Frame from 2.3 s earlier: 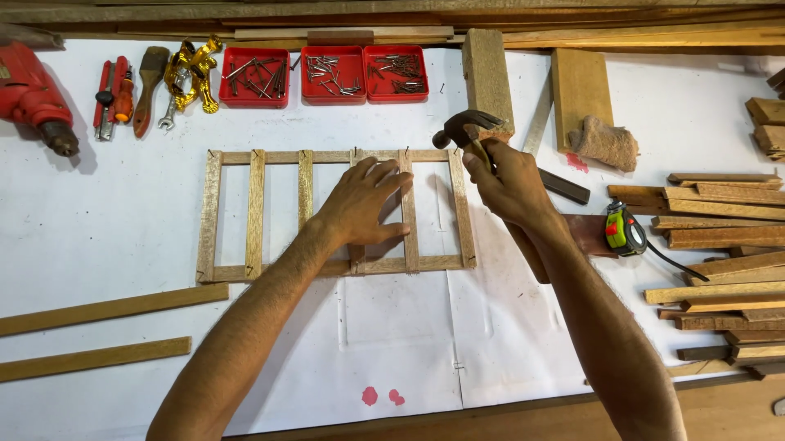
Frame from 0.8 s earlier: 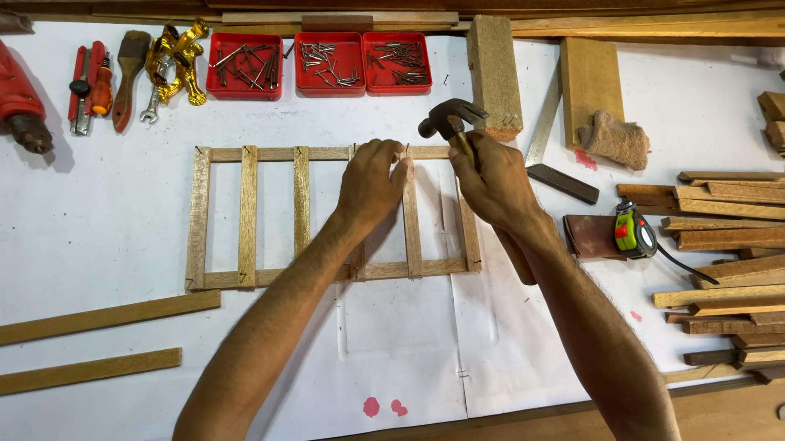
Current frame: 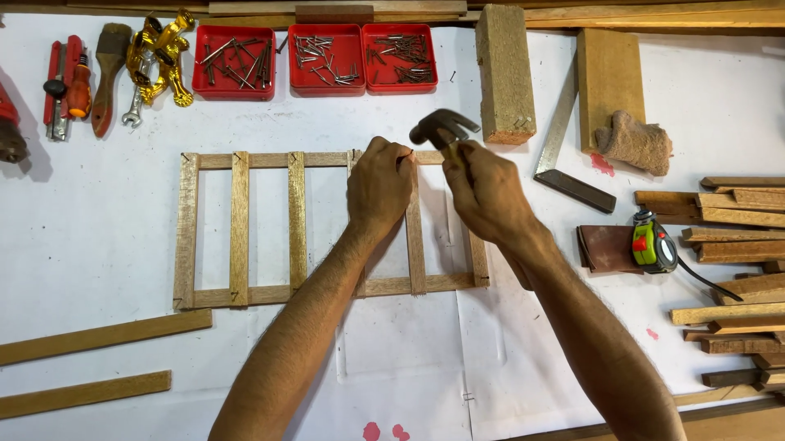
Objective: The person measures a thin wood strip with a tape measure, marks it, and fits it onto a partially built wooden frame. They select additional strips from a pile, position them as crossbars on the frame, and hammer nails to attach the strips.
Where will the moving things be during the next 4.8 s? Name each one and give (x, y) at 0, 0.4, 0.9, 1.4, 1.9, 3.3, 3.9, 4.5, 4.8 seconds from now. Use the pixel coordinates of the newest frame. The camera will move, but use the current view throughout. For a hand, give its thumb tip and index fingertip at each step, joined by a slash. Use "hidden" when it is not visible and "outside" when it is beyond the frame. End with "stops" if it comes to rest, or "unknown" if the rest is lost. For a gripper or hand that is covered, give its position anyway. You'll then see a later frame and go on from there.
claw hammer with wooden handle: (476, 194) (476, 198) (483, 181) (529, 214) (620, 317) (618, 351) stops
green and black tape measure: (653, 245) (653, 245) (653, 245) (653, 245) (653, 245) (487, 308) (447, 296) (497, 276) (483, 270)
left hand: (410, 157)/(405, 158) (411, 159)/(406, 160) (410, 158)/(406, 160) (415, 162)/(407, 156) (548, 268)/(562, 249) (448, 340)/(477, 293) (406, 313)/(391, 294) (369, 291)/(352, 281) (365, 286)/(346, 278)
right hand: (451, 163)/(455, 172) (450, 167)/(448, 175) (459, 152)/(461, 155) (512, 187)/(512, 178) (591, 316)/(594, 294) (436, 353)/(484, 289) (399, 348)/(399, 273) (471, 298)/(472, 280) (457, 289)/(463, 273)

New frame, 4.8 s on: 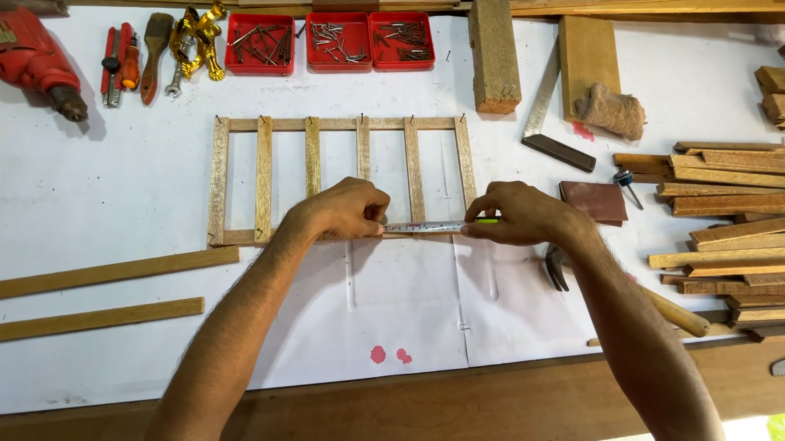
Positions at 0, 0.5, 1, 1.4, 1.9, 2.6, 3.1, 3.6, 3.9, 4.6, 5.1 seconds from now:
green and black tape measure: (491, 220) (496, 218) (585, 220) (653, 232) (662, 232) (641, 254) stops
left hand: (383, 235)/(365, 227) (379, 232)/(370, 224) (558, 227)/(550, 217) (636, 237)/(643, 212) (624, 225)/(629, 214) (399, 176)/(386, 156) (364, 179)/(343, 168) (363, 162)/(343, 151) (358, 121)/(339, 107) (368, 73)/(381, 66) (377, 68)/(386, 50)
right hand: (467, 233)/(472, 224) (472, 230)/(475, 212) (569, 232)/(597, 191) (628, 245)/(665, 208) (635, 233)/(663, 215) (462, 184)/(491, 161) (454, 181)/(469, 158) (453, 162)/(468, 137) (458, 121)/(470, 107) (421, 74)/(415, 70) (421, 78)/(413, 68)

